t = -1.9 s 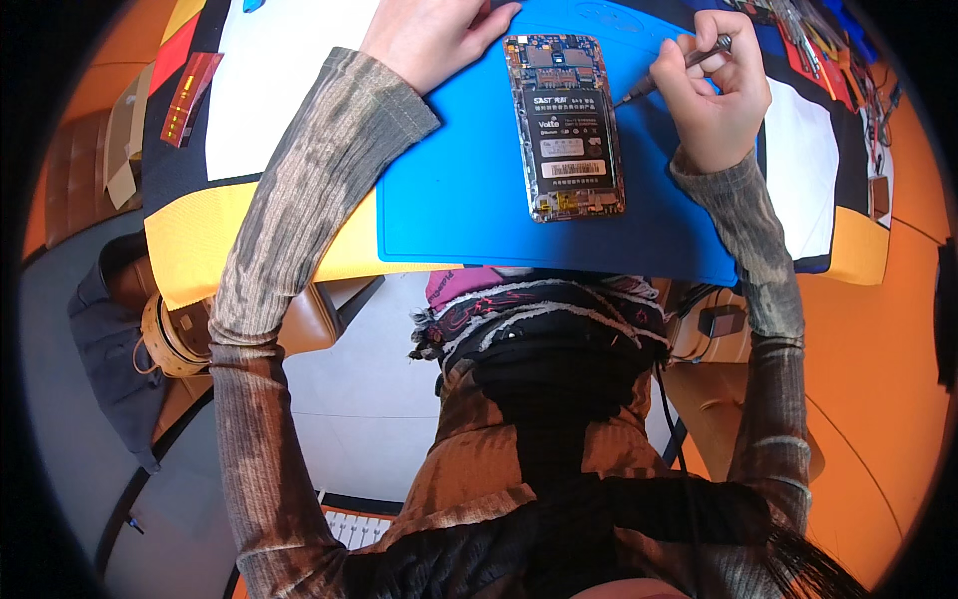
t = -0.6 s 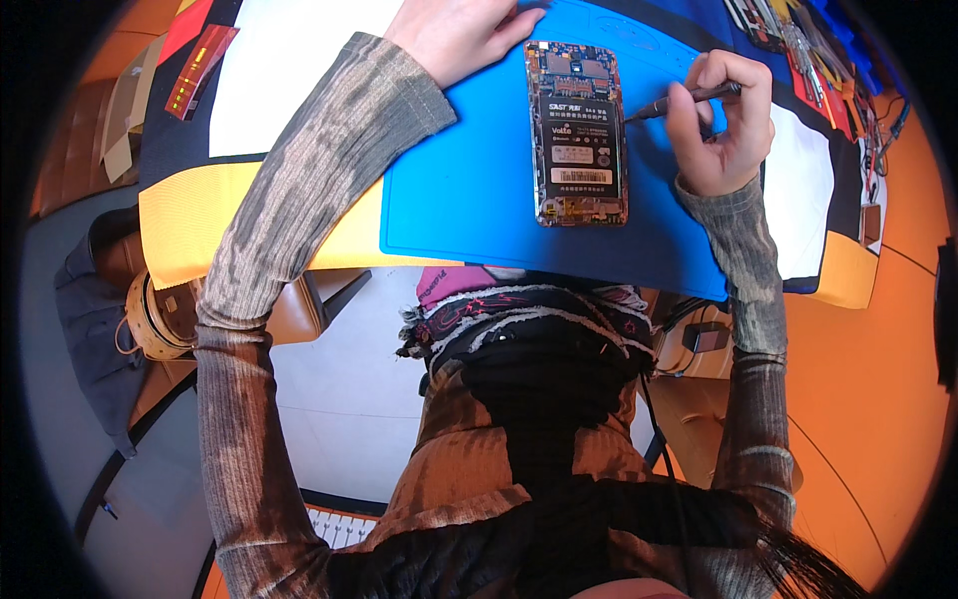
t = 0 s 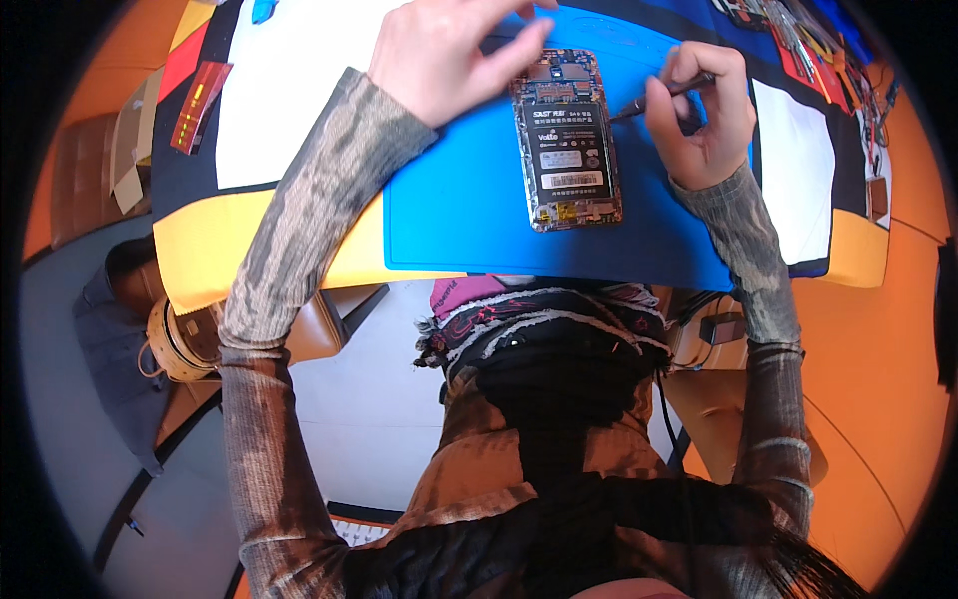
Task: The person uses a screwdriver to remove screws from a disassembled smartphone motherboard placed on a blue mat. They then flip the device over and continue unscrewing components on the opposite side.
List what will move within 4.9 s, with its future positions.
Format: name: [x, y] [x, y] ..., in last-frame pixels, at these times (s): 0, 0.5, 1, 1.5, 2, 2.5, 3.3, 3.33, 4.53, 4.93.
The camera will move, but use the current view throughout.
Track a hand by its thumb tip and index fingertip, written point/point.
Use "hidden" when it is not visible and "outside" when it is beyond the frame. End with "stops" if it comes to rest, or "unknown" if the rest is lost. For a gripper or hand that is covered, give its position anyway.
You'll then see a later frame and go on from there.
metal precision screwdriver: [668, 96] [661, 90] [662, 76] [669, 70] [675, 65] [674, 64] [678, 60] [678, 60] [662, 59] [662, 55]
left hand: [537, 32]/[540, 14] [555, 130]/[583, 120] [554, 124]/[586, 115] [547, 124]/[592, 114] [549, 123]/[592, 111] [560, 166]/[595, 165] [551, 130]/[591, 123] [551, 128]/[592, 121] stops
right hand: [638, 78]/[669, 66] [650, 70]/[675, 70] [641, 60]/[662, 53] [645, 53]/[673, 48] [649, 49]/[674, 46] [650, 45]/[676, 41] [654, 40]/[680, 37] [654, 41]/[681, 37] [639, 41]/[669, 35] [640, 42]/[670, 36]

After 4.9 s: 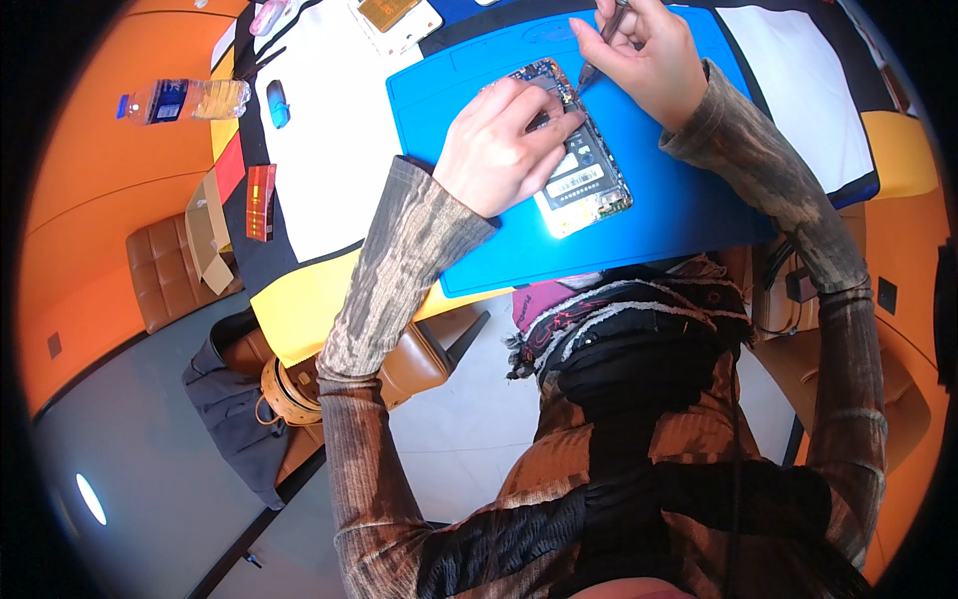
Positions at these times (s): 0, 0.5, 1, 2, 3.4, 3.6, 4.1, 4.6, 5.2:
metal precision screwdriver: [605, 36] [604, 36] [603, 31] [597, 61] [524, 4] [523, 8] [523, 10] [526, 10] [664, 94]
left hand: [552, 142]/[580, 117] [558, 143]/[574, 121] [555, 142]/[575, 122] [557, 156]/[588, 139] [477, 69]/[466, 52] [488, 72]/[472, 60] [486, 72]/[475, 71] [483, 69]/[468, 51] [458, 61]/[455, 37]
right hand: [581, 33]/[600, 16] [583, 30]/[597, 12] [582, 29]/[598, 12] [567, 62]/[579, 42] outside [509, 5]/outside [510, 10]/outside [513, 1]/outside [637, 65]/[670, 55]

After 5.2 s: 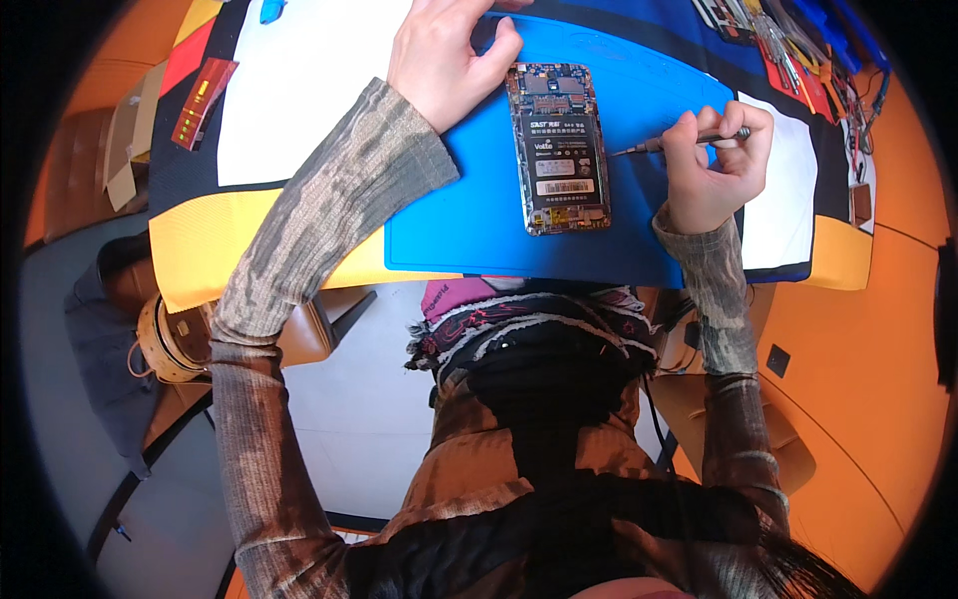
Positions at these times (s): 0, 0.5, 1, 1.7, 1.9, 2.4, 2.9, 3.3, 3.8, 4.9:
metal precision screwdriver: [681, 142] [672, 146] [665, 147] [667, 149] [664, 150] [666, 150] [666, 144] [661, 140] [655, 130] [679, 35]
left hand: [506, 26]/[517, 3] [507, 22]/[520, 1] [508, 24]/[521, 3] [508, 22]/[518, 3] [508, 22]/[518, 5] [506, 22]/[519, 3] [508, 24]/[518, 6] [510, 28]/[522, 8] [502, 33]/[513, 17] outside
right hand: [668, 108]/[706, 115] [662, 115]/[700, 124] [645, 121]/[690, 123] [641, 124]/[681, 121] [643, 123]/[682, 118] [644, 129]/[681, 117] [644, 126]/[675, 110] [640, 124]/[670, 117] [623, 114]/[661, 106] [689, 16]/[699, 17]

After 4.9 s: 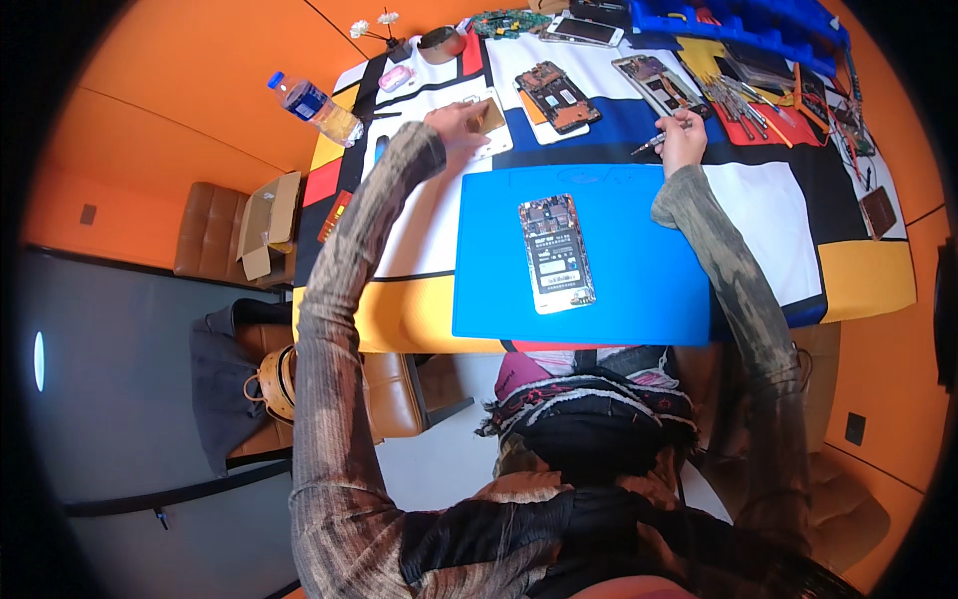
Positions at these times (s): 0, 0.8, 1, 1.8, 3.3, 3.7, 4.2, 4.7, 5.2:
yellow phone battery: [485, 115] [533, 227] [554, 265] [556, 260] [558, 261] [552, 262] [552, 262] [552, 262] hidden
white phone back cover: [488, 135] [488, 135] [488, 135] [488, 135] [488, 135] [488, 135] [478, 113] [513, 197] [559, 239]
left hand: [489, 140]/[486, 104] [516, 192]/[513, 208] [545, 238]/[525, 225] [560, 283]/[552, 221] [558, 277]/[573, 188] [565, 242]/[558, 161] [503, 137]/[488, 128] [479, 135]/[479, 138] [552, 203]/[530, 180]

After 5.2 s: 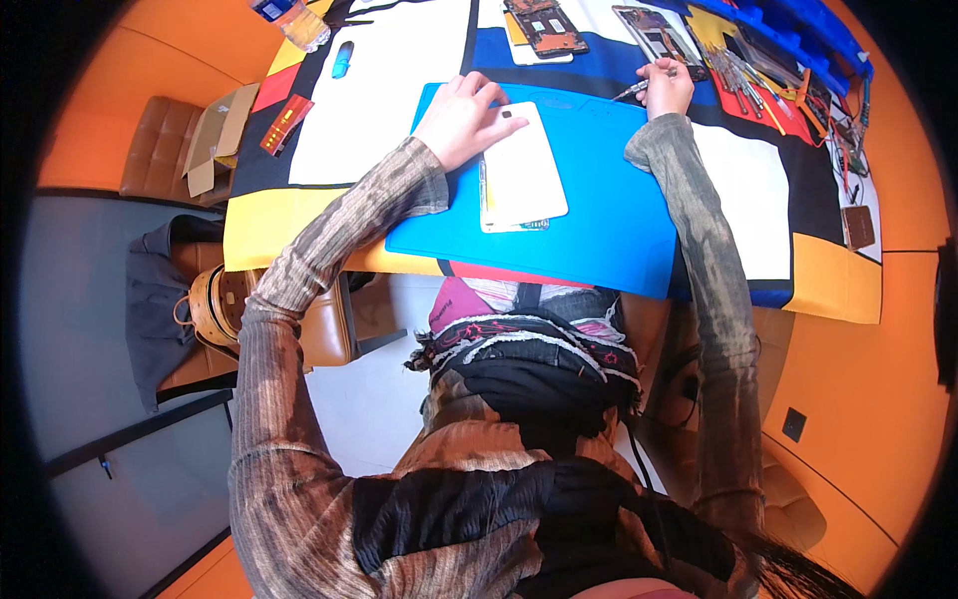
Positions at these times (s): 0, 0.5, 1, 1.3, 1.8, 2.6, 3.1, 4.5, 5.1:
opened smartphone with barcode label: [515, 177] [515, 177] [515, 177] [515, 177] [515, 177] [515, 177] [515, 177] [515, 155] [468, 44]
white phone back cover: [522, 163] [516, 169] [518, 170] [516, 168] [510, 168] [513, 170] [509, 172] [509, 156] [465, 40]
left hand: [521, 126]/[501, 101] [551, 206]/[546, 139] [562, 223]/[551, 157] [559, 218]/[553, 154] [550, 223]/[550, 158] [553, 224]/[557, 153] [507, 166]/[477, 144] [521, 131]/[510, 127] [469, 37]/[440, 38]

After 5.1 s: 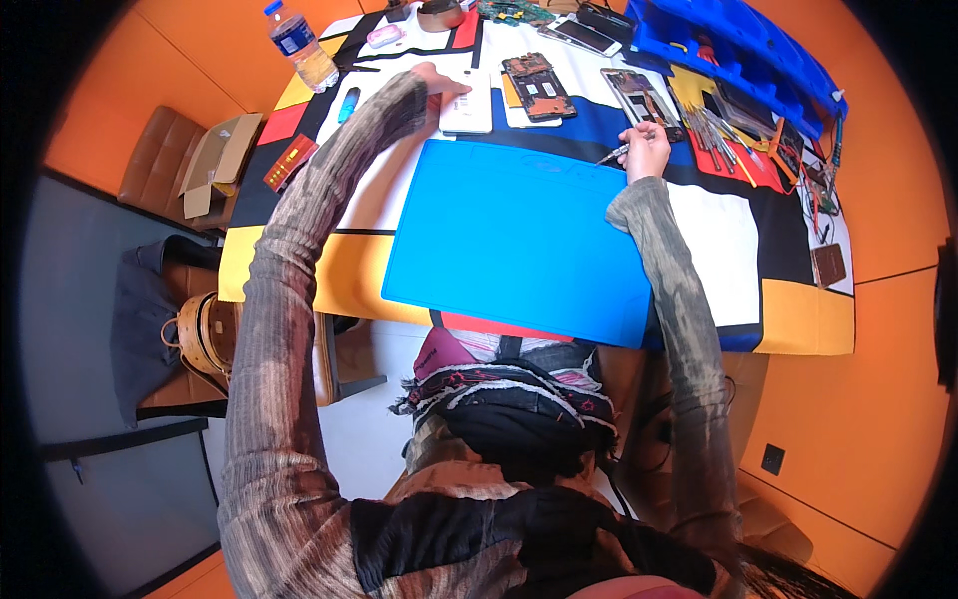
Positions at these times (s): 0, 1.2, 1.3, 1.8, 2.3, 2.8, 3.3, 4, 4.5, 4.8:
metal precision screwdriver: [624, 148] [626, 149] [626, 149] [626, 150] [629, 151] [633, 164] [589, 158] [585, 166] stops
opened black Mi smartphone: [537, 87] [550, 90] [551, 91] [573, 91] [610, 80] [520, 164] [523, 182] stops
left hand: [467, 94]/[439, 92] [556, 73]/[539, 66] [563, 73]/[545, 70] [556, 60]/[550, 67] [597, 21]/[593, 28] [516, 121]/[523, 127] [533, 143]/[543, 141] [538, 149]/[547, 145] [541, 157]/[549, 155] [542, 156]/[549, 152]
right hand: [628, 128]/[635, 123] [628, 131]/[636, 126] [628, 131]/[636, 126] [628, 131]/[637, 126] [629, 132]/[637, 127] [619, 122]/[612, 122] [540, 172]/[558, 134] [542, 174]/[546, 122] [539, 179]/[546, 128] [540, 176]/[549, 130]

